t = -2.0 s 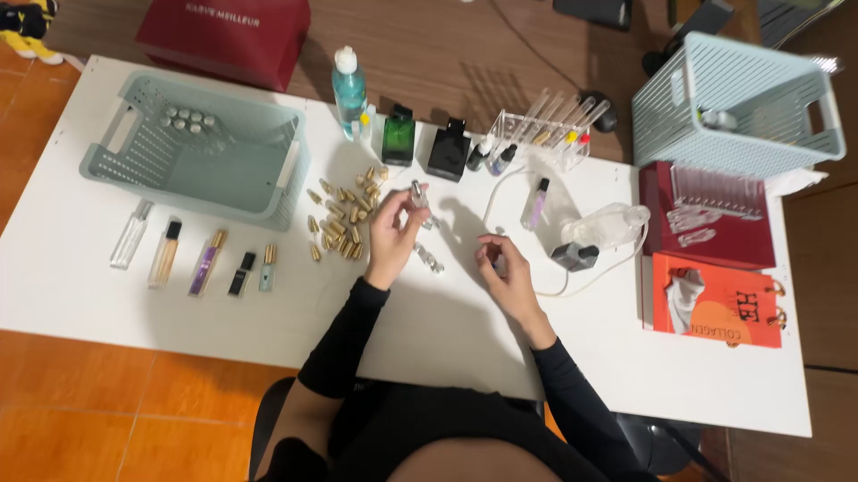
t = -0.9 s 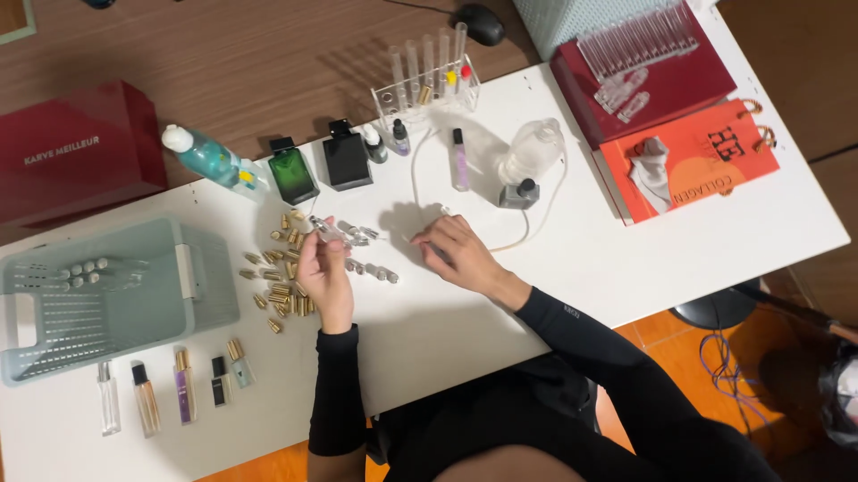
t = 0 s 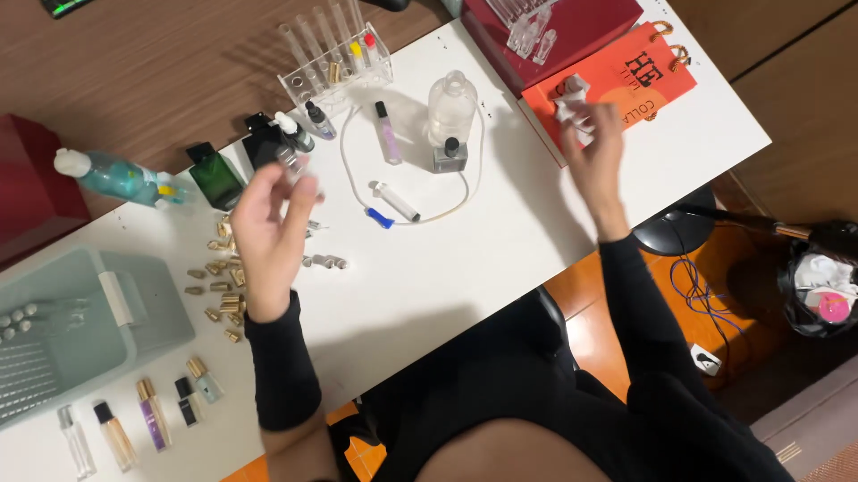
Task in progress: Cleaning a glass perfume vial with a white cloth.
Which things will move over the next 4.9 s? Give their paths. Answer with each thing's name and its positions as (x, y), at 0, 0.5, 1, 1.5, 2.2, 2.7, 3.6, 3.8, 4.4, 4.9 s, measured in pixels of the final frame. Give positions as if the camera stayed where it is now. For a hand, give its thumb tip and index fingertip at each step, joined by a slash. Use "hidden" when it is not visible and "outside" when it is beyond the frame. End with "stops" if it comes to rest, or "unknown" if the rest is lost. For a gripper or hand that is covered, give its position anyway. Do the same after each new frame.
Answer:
clear glass perfume vial: (294, 166) (282, 155) (252, 166) (247, 158) (266, 162) (278, 152) (193, 165) (190, 158) (287, 166) (364, 171)
white cloth: (574, 107) (574, 107) (574, 107) (574, 107) (582, 127) (542, 149) (539, 168) stops
silver vial cap: hidden hidden hidden hidden hidden hidden hidden hidden (317, 127) (362, 141)
left hand: (299, 179)/(293, 167) (302, 174)/(289, 164) (273, 184)/(257, 167) (274, 180)/(252, 156) (283, 175)/(275, 157) (307, 181)/(292, 154) (213, 184)/(134, 152) (223, 179)/(122, 133) (305, 188)/(243, 115) (375, 202)/(331, 116)
right hand: (570, 125)/(572, 110) (607, 125)/(621, 109) (634, 131)/(638, 123) (335, 212)/(318, 195) (565, 145)/(586, 121) (574, 126)/(569, 126) (412, 200)/(399, 183) (303, 229)/(288, 203) (338, 145)/(329, 125) (371, 154)/(360, 125)

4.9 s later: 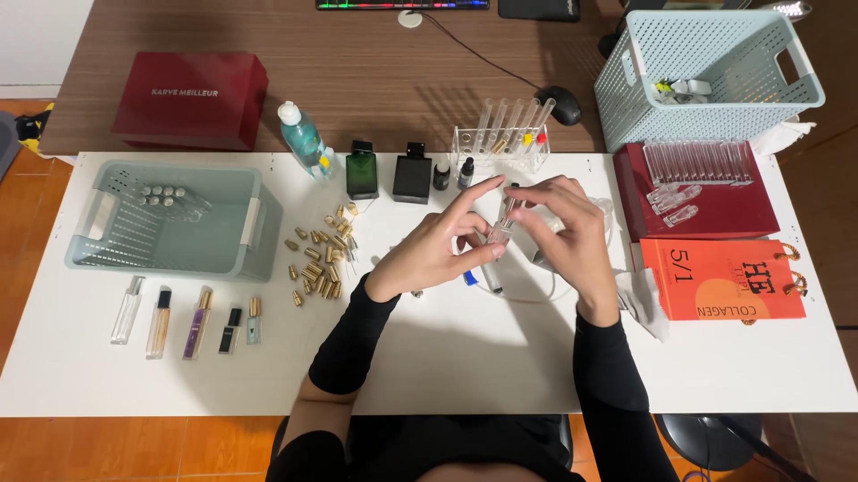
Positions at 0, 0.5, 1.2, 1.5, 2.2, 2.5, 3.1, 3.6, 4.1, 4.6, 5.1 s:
clear glass perfume vial: (501, 229) (513, 241) (487, 213) (481, 221) (475, 239) (469, 226) (473, 220) (477, 209) (475, 206) stops
white cloth: (641, 300) (641, 300) (641, 300) (621, 308) (511, 241) (483, 234) (483, 233) (479, 239) (481, 245) (482, 224) (480, 220)
silver vial cap: (509, 206) (520, 222) (486, 189) (482, 195) (479, 213) (470, 201) (472, 194) (478, 191) (477, 190) (481, 193) (478, 187)
left hand: (500, 256)/(502, 179) (515, 263)/(507, 169) (498, 241)/(494, 167) (496, 261)/(486, 169) (488, 272)/(483, 196) (482, 254)/(476, 186) (470, 244)/(477, 175) (460, 235)/(482, 174) (468, 239)/(482, 173) (467, 239)/(487, 177) (467, 245)/(483, 172)
right hand: (511, 219)/(514, 195) (510, 269)/(520, 207) (643, 287)/(667, 274) (638, 295)/(645, 292) (540, 213)/(543, 209) (505, 232)/(503, 231) (481, 220)/(479, 197) (470, 222)/(476, 227) (464, 231)/(472, 215) (469, 228)/(475, 206) (468, 232)/(472, 190)

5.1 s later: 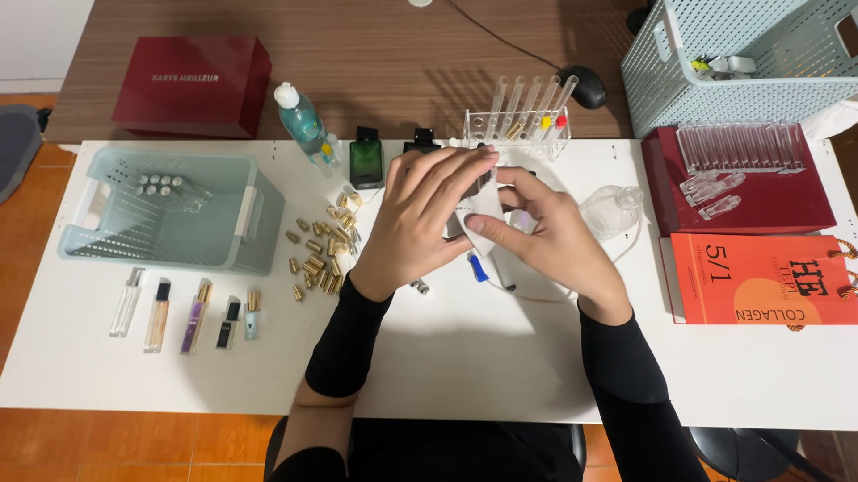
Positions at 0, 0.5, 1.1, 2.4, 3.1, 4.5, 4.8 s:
right hand: (472, 228)/(478, 182) (481, 216)/(495, 214) (481, 216)/(498, 224) (473, 223)/(481, 202) (476, 228)/(479, 189) (481, 211)/(495, 228) (469, 228)/(478, 206)

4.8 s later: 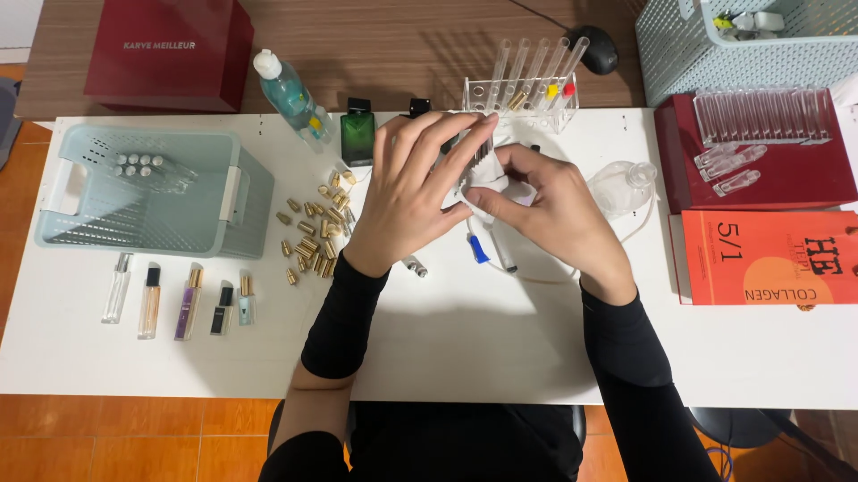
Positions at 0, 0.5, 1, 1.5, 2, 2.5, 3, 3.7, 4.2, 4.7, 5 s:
white cloth: (487, 181) (476, 191) (476, 188) (477, 188) (475, 189) (475, 192) (478, 187) (478, 197) (485, 200) (478, 194) (477, 194)
left hand: (475, 199)/(488, 120) (476, 208)/(486, 121) (475, 201)/(486, 118) (474, 207)/(485, 121) (472, 207)/(488, 119) (473, 210)/(482, 119) (472, 213)/(486, 121) (469, 208)/(486, 119) (481, 228)/(502, 142) (472, 208)/(492, 128) (463, 207)/(489, 128)
right hand: (473, 198)/(483, 174) (476, 190)/(492, 180) (473, 187)/(487, 179) (471, 193)/(483, 175) (471, 193)/(487, 180) (471, 198)/(490, 188) (475, 192)/(495, 184) (471, 195)/(498, 189) (479, 175)/(487, 181) (468, 195)/(486, 171) (470, 193)/(496, 180)

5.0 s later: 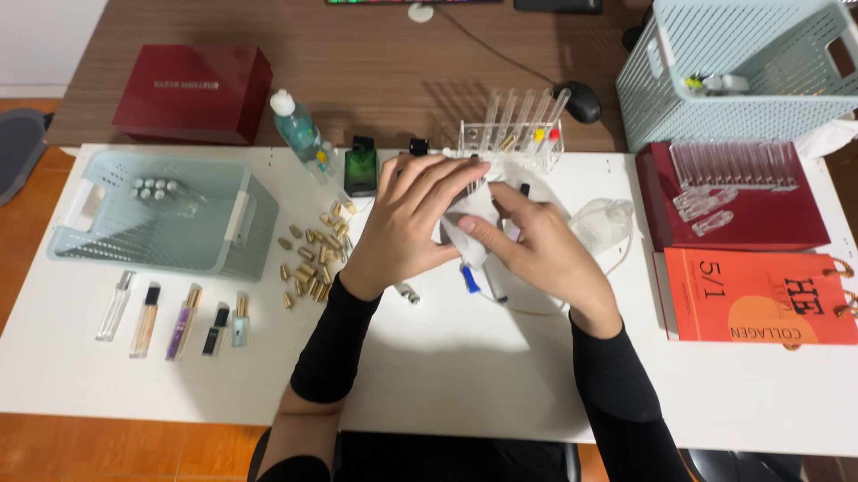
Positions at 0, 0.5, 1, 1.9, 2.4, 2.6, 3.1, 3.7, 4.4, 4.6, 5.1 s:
right hand: (463, 223)/(488, 212) (464, 224)/(482, 195) (462, 232)/(477, 192) (461, 232)/(490, 224) (465, 229)/(486, 218) (466, 229)/(490, 227) (469, 233)/(488, 224) (468, 234)/(489, 232) (472, 235)/(498, 230) (470, 239)/(494, 233) (466, 233)/(505, 237)

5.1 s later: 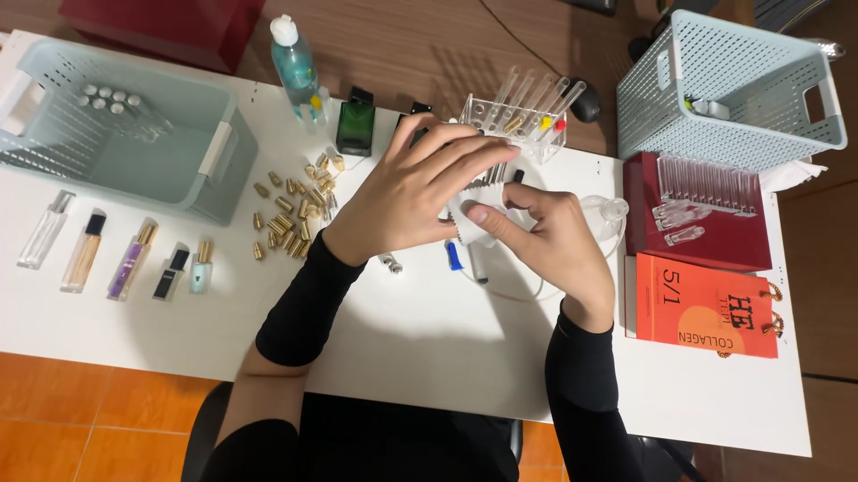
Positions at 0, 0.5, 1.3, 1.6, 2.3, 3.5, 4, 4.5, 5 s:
clear glass perfume vial: (483, 191) hidden hidden (486, 212) (499, 216) (497, 221) (491, 199) (486, 187) (496, 200)
white cloth: (477, 214) (502, 233) (490, 227) (496, 230) (491, 224) (492, 221) (475, 203) (479, 220) (493, 207)
left hand: (460, 213)/(510, 154) (479, 225)/(529, 169) (481, 242)/(518, 176) (496, 246)/(524, 169) (498, 248)/(504, 161) (500, 247)/(514, 168) (496, 227)/(498, 142) (487, 177)/(488, 161) (506, 248)/(518, 149)
right hand: (474, 215)/(510, 226) (503, 185)/(492, 182) (500, 205)/(484, 191) (527, 186)/(496, 195) (524, 181)/(498, 172) (500, 188)/(484, 188) (491, 193)/(476, 186) (487, 201)/(475, 181) (507, 189)/(498, 175)

